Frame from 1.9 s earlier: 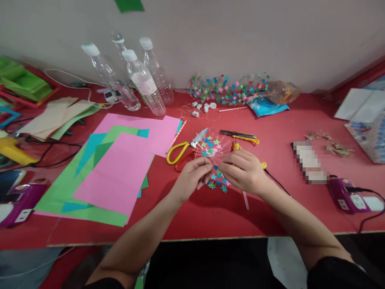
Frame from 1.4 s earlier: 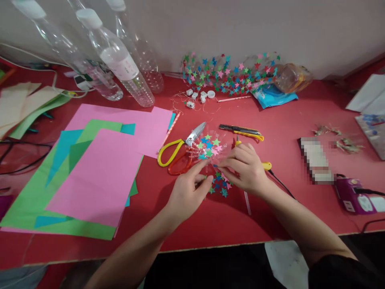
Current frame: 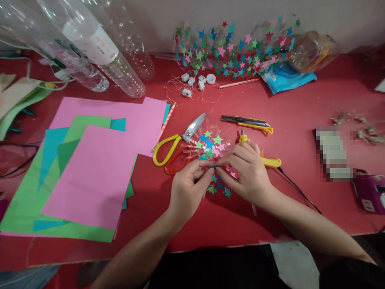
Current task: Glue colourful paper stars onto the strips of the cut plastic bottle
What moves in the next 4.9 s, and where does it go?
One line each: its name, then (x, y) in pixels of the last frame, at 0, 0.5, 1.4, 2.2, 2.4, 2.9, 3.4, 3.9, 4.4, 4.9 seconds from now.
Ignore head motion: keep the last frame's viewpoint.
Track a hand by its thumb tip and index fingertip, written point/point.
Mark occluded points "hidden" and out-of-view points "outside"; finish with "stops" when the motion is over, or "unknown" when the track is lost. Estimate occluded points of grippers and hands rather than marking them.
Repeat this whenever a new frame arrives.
blue paper star: (214, 167) (211, 164) (211, 157) (210, 156) (210, 155) (210, 155) (210, 153) (211, 156) (204, 161) hidden
left hand: (212, 170)/(214, 170) (210, 164)/(208, 166) (208, 157)/(206, 159) (207, 152)/(205, 157) (208, 151)/(205, 160) (209, 155)/(206, 157) (208, 151)/(206, 155) (209, 154)/(210, 160) (201, 159)/(203, 158) (182, 159)/(183, 154)
right hand: (219, 166)/(219, 167) (222, 164)/(220, 164) (235, 166)/(229, 168) (238, 166)/(231, 169) (240, 165)/(232, 168) (240, 165)/(233, 168) (241, 165)/(233, 167) (235, 163)/(228, 164) (235, 160)/(229, 161) (250, 160)/(245, 163)

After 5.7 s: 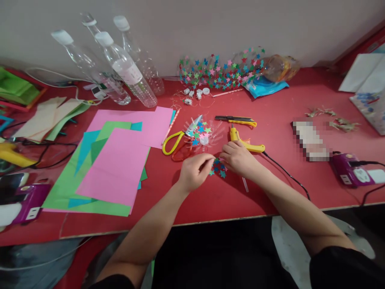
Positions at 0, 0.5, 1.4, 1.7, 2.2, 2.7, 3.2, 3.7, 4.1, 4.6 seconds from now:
yellow hot glue gun: (240, 143) (240, 143) (240, 143) (239, 144) (240, 131) (231, 161) (231, 166) (232, 158) (233, 161) (227, 164)
pink paper star: hidden (218, 158) (217, 160) (214, 159) (198, 148) (217, 162) (217, 167) (207, 158) (200, 150) (196, 148)
left hand: (212, 160)/(216, 160) (217, 158)/(216, 163) (219, 160)/(215, 163) (215, 158)/(212, 162) (197, 149)/(196, 154) (215, 163)/(213, 167) (216, 165)/(212, 171) (219, 168)/(218, 169) (197, 154)/(198, 159) (194, 151)/(196, 156)
right hand: (220, 157)/(222, 159) (221, 155)/(221, 159) (218, 158)/(221, 162) (246, 149)/(242, 139) (243, 142)/(242, 133) (220, 167)/(223, 165) (221, 168)/(220, 168) (222, 163)/(225, 164) (221, 168)/(225, 166) (218, 170)/(222, 172)

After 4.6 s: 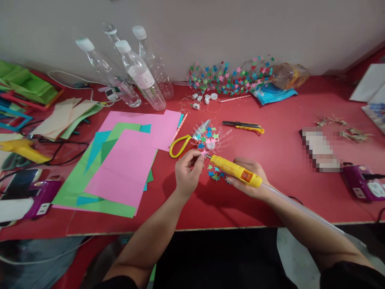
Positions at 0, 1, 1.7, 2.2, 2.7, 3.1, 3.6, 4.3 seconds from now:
cut clear plastic bottle top with star-covered strips: (209, 141) (209, 141) (209, 141) (209, 141) (209, 141) (208, 141) (215, 143) (217, 141)
yellow hot glue gun: (236, 171) (236, 170) (236, 171) (248, 140) (247, 147) stops
pink paper star: (204, 153) (205, 153) (205, 154) (186, 145) (194, 145) (191, 140) (196, 133) (219, 148)
left hand: (202, 156)/(203, 161) (203, 156)/(204, 161) (201, 160)/(206, 163) (186, 146)/(187, 150) (194, 147)/(194, 151) (192, 142)/(192, 145) (195, 134)/(194, 137) (219, 150)/(217, 155)
right hand: (226, 176)/(230, 179) (225, 176)/(235, 180) (225, 177)/(236, 181) (251, 152)/(253, 147) (250, 144)/(241, 135) (237, 146)/(229, 144) (229, 158)/(223, 160) (229, 153)/(223, 150)

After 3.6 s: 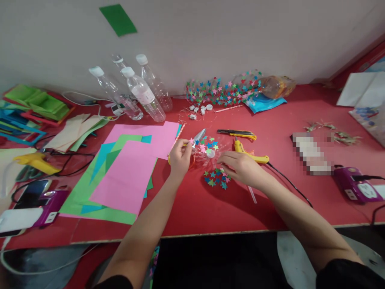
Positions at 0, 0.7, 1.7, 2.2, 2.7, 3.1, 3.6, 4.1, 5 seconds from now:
pink paper star: (192, 142) (210, 156) (211, 156) (213, 154) (213, 156) (212, 157) (211, 156) (209, 156) (208, 150)
left hand: (191, 143)/(190, 145) (210, 157)/(209, 161) (210, 162)/(213, 156) (211, 160)/(213, 157) (211, 159)/(213, 158) (212, 157)/(212, 159) (211, 157)/(209, 159) (209, 156)/(209, 158) (210, 152)/(207, 154)
right hand: (222, 164)/(216, 166) (219, 159)/(213, 157) (216, 158)/(214, 158) (217, 154)/(216, 157) (218, 154)/(218, 157) (217, 155)/(217, 157) (216, 155)/(216, 158) (213, 157)/(211, 159) (230, 151)/(225, 151)

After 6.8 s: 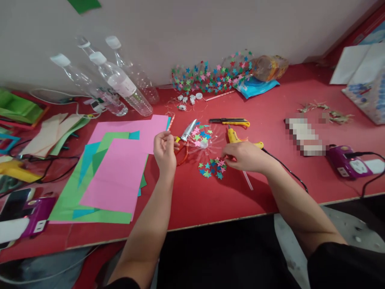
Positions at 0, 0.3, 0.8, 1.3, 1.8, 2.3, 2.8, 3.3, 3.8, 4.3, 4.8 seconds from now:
yellow hot glue gun: (237, 141) (237, 141) (237, 141) (237, 141) (237, 141) (237, 143) (239, 133) (220, 154) stops
light green paper star: hidden hidden hidden (206, 168) (209, 158) (186, 145) (185, 144) (188, 145) stops
left hand: (172, 135)/(170, 134) (176, 139)/(177, 141) (182, 139)/(181, 142) (180, 140)/(179, 142) (207, 160)/(209, 165) (184, 148)/(185, 152) (183, 147)/(184, 151) (186, 148)/(188, 151) stops
right hand: (229, 158)/(225, 160) (216, 170)/(218, 168) (210, 170)/(210, 172) (207, 169)/(211, 171) (212, 161)/(210, 161) (245, 144)/(244, 141) (247, 141)/(243, 132) (212, 163)/(220, 164) stops

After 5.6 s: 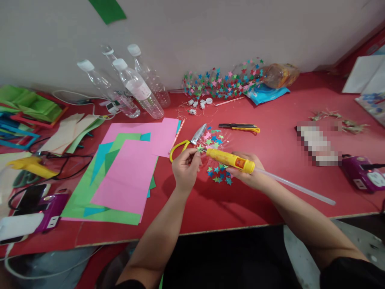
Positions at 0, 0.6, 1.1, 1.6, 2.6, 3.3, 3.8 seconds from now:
yellow hot glue gun: (231, 161) (228, 168) (250, 141) (244, 148) (239, 139) stops
light green paper star: (200, 149) (199, 149) (199, 149) (206, 152) hidden (214, 153) (214, 154)
left hand: (199, 152)/(201, 155) (199, 152)/(200, 153) (197, 151)/(199, 155) (203, 154)/(204, 159) (211, 160)/(212, 154) (214, 159)/(216, 155) (214, 157)/(215, 155)
right hand: (224, 168)/(235, 170) (225, 168)/(232, 171) (258, 151)/(251, 140) (245, 149)/(240, 147) (221, 153)/(221, 155) (218, 151)/(219, 153) (218, 150)/(218, 153)

